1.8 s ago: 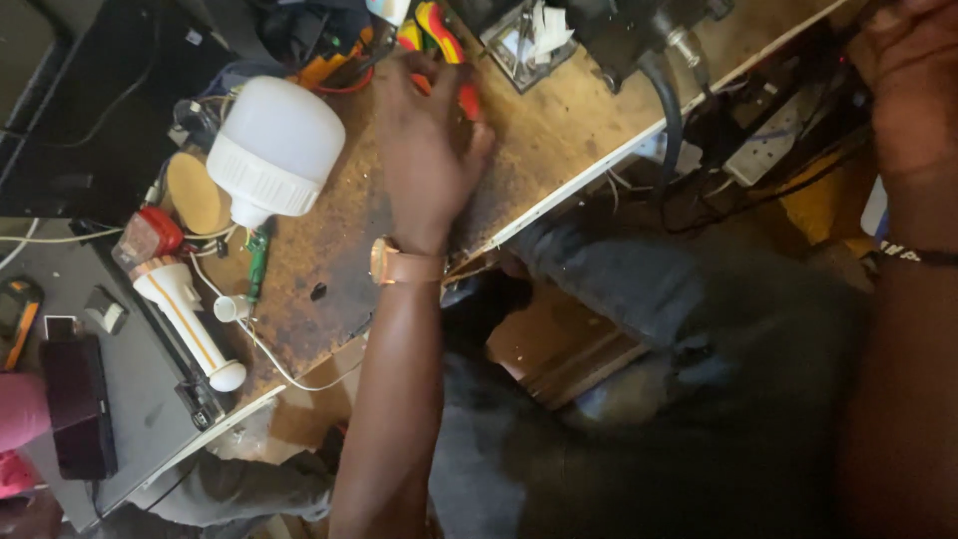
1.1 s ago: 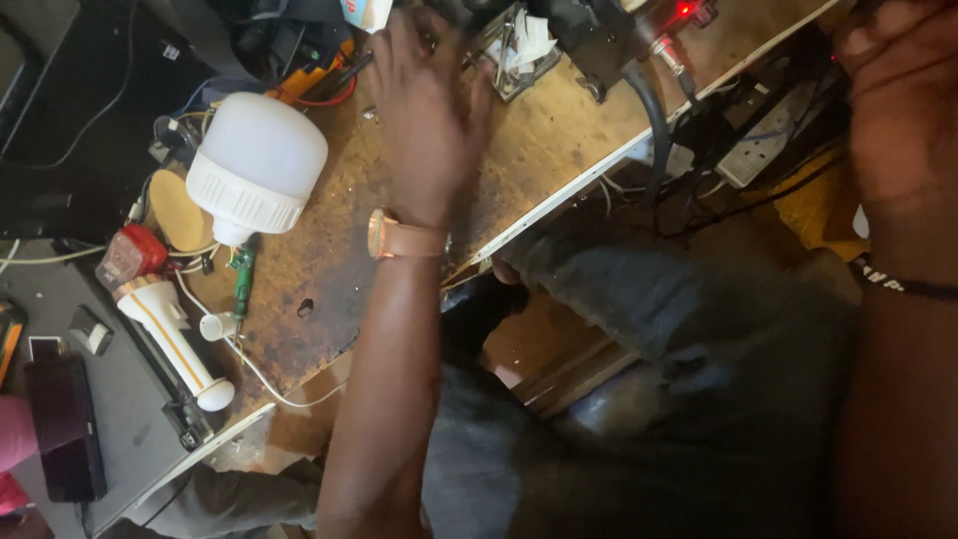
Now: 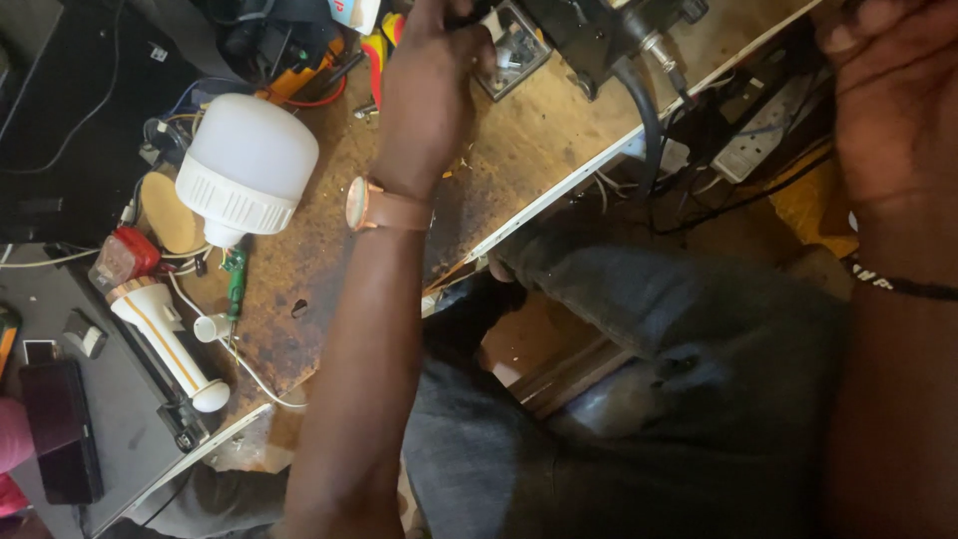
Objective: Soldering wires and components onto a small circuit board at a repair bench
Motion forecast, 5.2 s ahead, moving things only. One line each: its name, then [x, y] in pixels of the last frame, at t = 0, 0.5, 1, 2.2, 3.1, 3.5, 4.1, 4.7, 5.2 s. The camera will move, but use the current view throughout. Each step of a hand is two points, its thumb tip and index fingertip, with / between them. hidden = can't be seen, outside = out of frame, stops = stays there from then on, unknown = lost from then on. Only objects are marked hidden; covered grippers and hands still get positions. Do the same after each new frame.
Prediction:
black soldering iron stand with tray: [494, 30] [500, 33] [482, 30] [473, 58] [468, 127] [466, 133] [452, 133] [451, 144] [448, 147]
left hand: [461, 75]/[484, 63] [466, 67]/[489, 49] [448, 144]/[459, 93] [437, 32]/outside [500, 136]/[429, 43] [511, 146]/[405, 57] [476, 165]/[413, 89] [475, 176]/[417, 97] [479, 178]/[393, 95]
right hand: [897, 40]/[863, 30] outside/[909, 20] [953, 15]/[911, 11] outside outside outside outside [954, 3]/outside outside

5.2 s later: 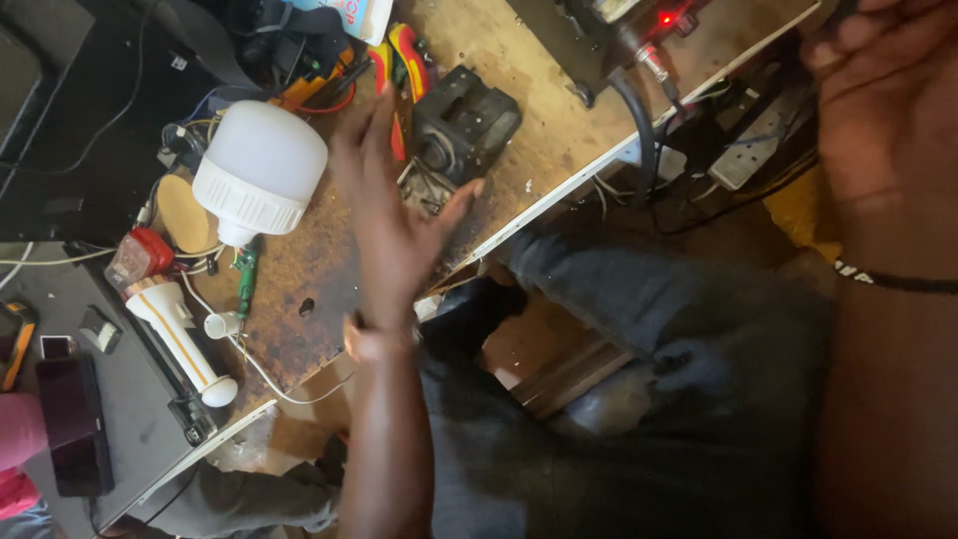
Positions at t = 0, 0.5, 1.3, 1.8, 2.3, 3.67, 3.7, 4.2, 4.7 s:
black soldering iron stand with tray: [452, 147] [452, 147] [452, 147] [452, 147] [448, 157] [497, 89] stops
left hand: [482, 181]/[402, 102] [584, 167]/[506, 154] [547, 177]/[510, 157] [459, 206]/[460, 167] [409, 231]/[385, 197] [498, 154]/[472, 144] [500, 155]/[470, 139] [320, 291]/[316, 267] [295, 316]/[284, 274]
right hand: [956, 4]/[900, 4] outside/[916, 11] outside/[913, 13] outside outside [926, 14]/outside [922, 13]/outside [891, 52]/[843, 31] unknown

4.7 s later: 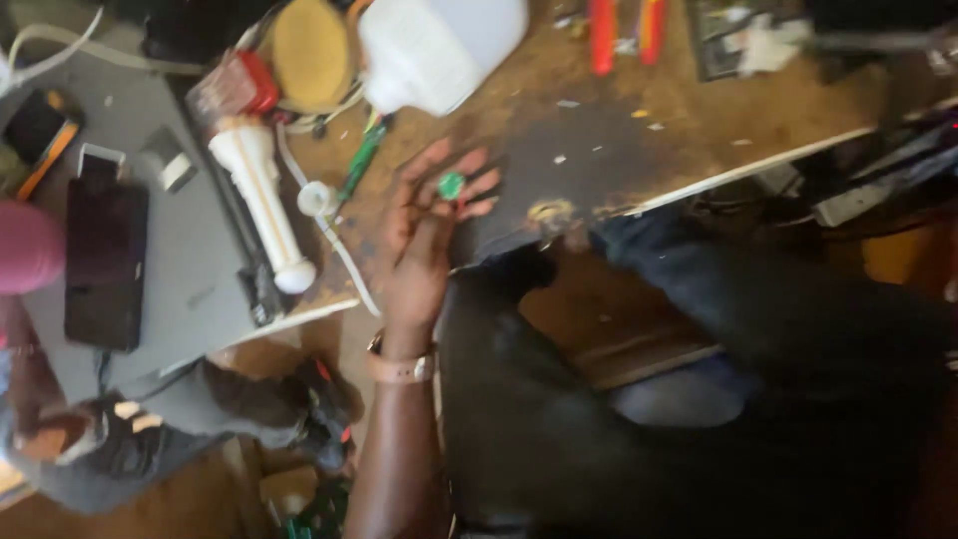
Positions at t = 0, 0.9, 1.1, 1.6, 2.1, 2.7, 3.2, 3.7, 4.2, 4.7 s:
small round green circuit board: [451, 186] [437, 174] [437, 170] [433, 178] [434, 181] [444, 184] [446, 185] [450, 186] [459, 195] [456, 179]
black-handled soldering iron: hidden [702, 162] [699, 160] [694, 161] [695, 162] [696, 157] [690, 158] [685, 154] [697, 150] [700, 139]
left hand: [447, 202]/[443, 148] [433, 184]/[455, 156] [430, 182]/[459, 165] [424, 183]/[463, 194] [424, 186]/[467, 187] [449, 196]/[433, 205] [465, 192]/[439, 172] [469, 194]/[447, 167] [435, 186]/[454, 184] [458, 186]/[444, 156]

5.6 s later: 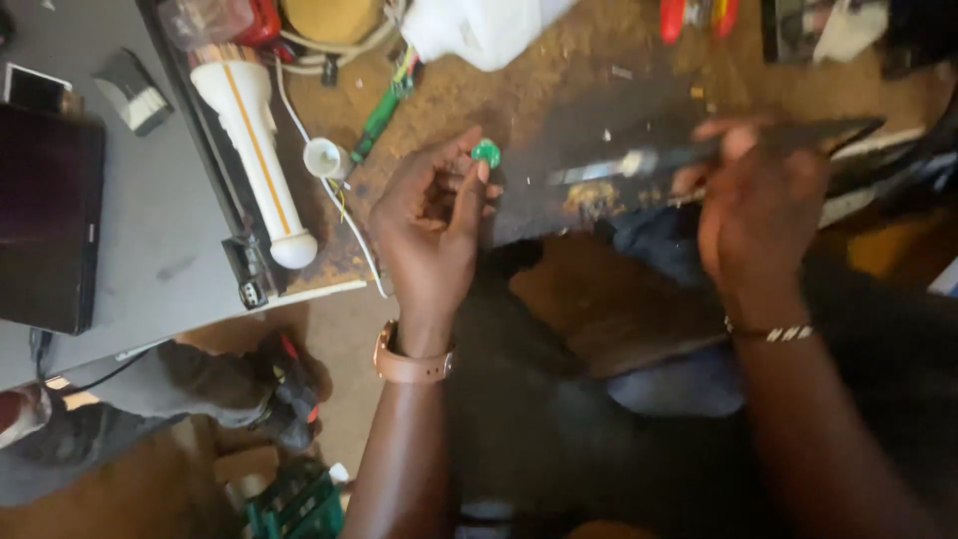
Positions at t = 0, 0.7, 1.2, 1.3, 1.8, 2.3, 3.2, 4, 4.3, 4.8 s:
black-handled soldering iron: [698, 151] [666, 151] [662, 148] [651, 151] [632, 154] [626, 157] stops
left hand: [478, 158]/[476, 132] [474, 162]/[477, 139] [480, 163]/[482, 142] [479, 162]/[478, 148] [475, 162]/[470, 157] [474, 165]/[476, 159] stops
right hand: [761, 121]/[742, 132] [698, 132]/[685, 138] [698, 133]/[679, 140] [686, 145]/[666, 142] [660, 158]/[645, 140] [648, 162]/[636, 143] [633, 176]/[621, 161] [650, 164]/[635, 151] [644, 167]/[633, 154] [642, 166]/[631, 153]

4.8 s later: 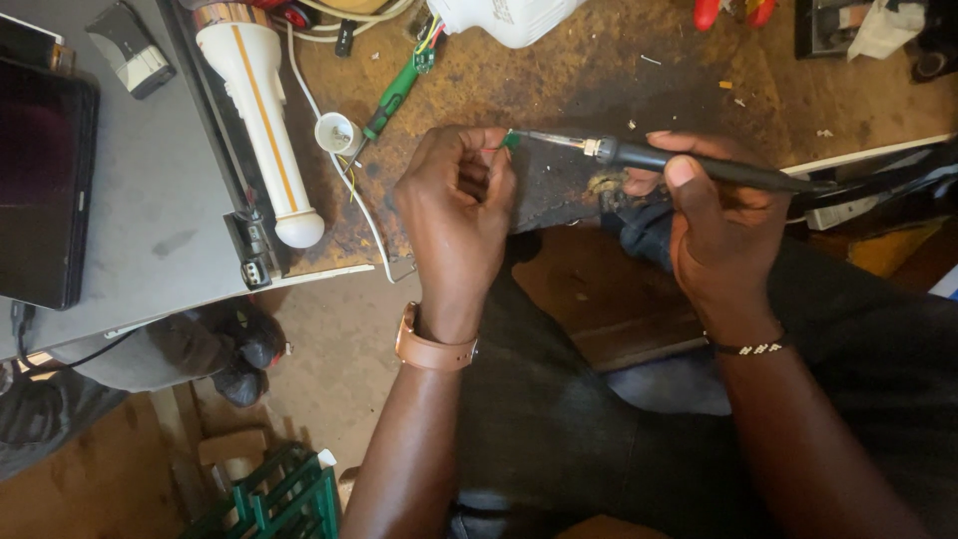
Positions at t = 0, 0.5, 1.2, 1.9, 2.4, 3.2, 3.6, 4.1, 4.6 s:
small round green circuit board: [510, 139] [510, 139] [510, 140] [511, 140] [511, 141] [521, 142] [519, 150] stops
black-handled soldering iron: [656, 159] [653, 160] [647, 168] [646, 171] [645, 180] [800, 113] [757, 130] [723, 139] [677, 156]
left hand: [499, 150]/[503, 144] [496, 154]/[501, 145] [497, 145]/[502, 144] [495, 147]/[502, 145] [496, 146]/[503, 146] [533, 173]/[538, 152] [495, 141]/[497, 112] [505, 155]/[511, 155] [498, 148]/[505, 148]
right hand: [672, 162]/[659, 147] [671, 163]/[657, 147] [661, 170]/[647, 153] [655, 174]/[647, 158] [647, 179]/[637, 161] [845, 108]/[835, 112] [789, 116]/[781, 120] [756, 128]/[749, 136] [702, 142]/[685, 146]

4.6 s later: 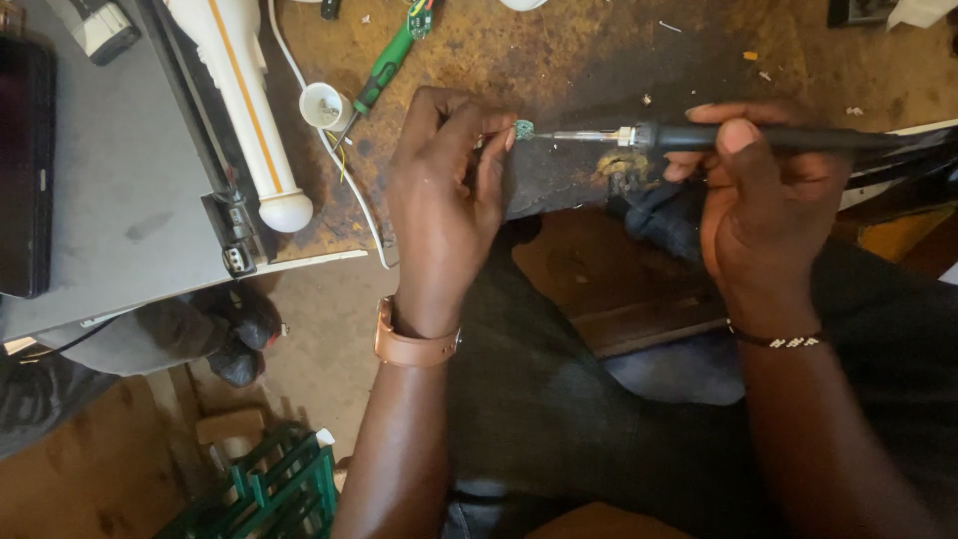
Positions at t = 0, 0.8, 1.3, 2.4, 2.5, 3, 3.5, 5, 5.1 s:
black-handled soldering iron: [699, 136] [693, 141] [692, 141] [687, 152] [694, 154] [710, 153] stops
left hand: [503, 126]/[511, 126] [512, 118]/[518, 115] [519, 121]/[517, 122] [521, 123]/[516, 118] [517, 118]/[518, 126] [516, 99]/[502, 147] [402, 47]/[392, 44] [345, 187]/[348, 176] [384, 185]/[367, 181]
right hand: [729, 121]/[709, 125] [720, 125]/[695, 125] [715, 130]/[695, 127] [704, 137]/[688, 139] [703, 139]/[685, 138] [709, 139]/[694, 136] [706, 143]/[692, 137] stops

